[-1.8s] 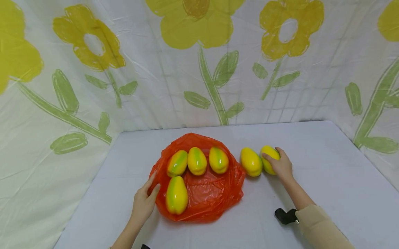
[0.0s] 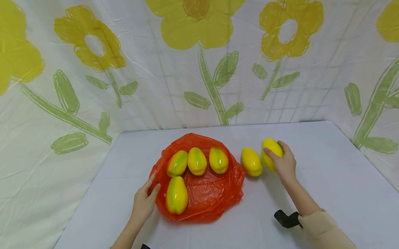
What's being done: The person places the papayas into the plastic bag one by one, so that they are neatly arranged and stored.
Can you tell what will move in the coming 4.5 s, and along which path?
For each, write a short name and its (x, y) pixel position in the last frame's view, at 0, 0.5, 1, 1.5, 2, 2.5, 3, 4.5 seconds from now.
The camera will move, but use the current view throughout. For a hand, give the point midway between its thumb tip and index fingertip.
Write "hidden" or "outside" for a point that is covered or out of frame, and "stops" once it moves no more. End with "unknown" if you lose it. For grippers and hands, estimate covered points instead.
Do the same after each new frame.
yellow papaya: (272, 154) (256, 153) (239, 164) (224, 176) (208, 186) (202, 190) (201, 191) (198, 192)
right hand: (272, 145) (254, 145) (235, 153) (218, 166) (203, 176) (198, 179) (197, 180) (205, 176)

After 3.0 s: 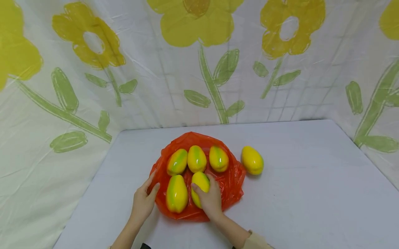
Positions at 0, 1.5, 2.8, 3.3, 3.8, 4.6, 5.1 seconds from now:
yellow papaya: (252, 160) (252, 160) (252, 163) (254, 164) (252, 164) (260, 161) (247, 164)
right hand: (197, 179) (205, 175) (252, 155) (253, 156) (251, 156) (262, 154) (246, 157)

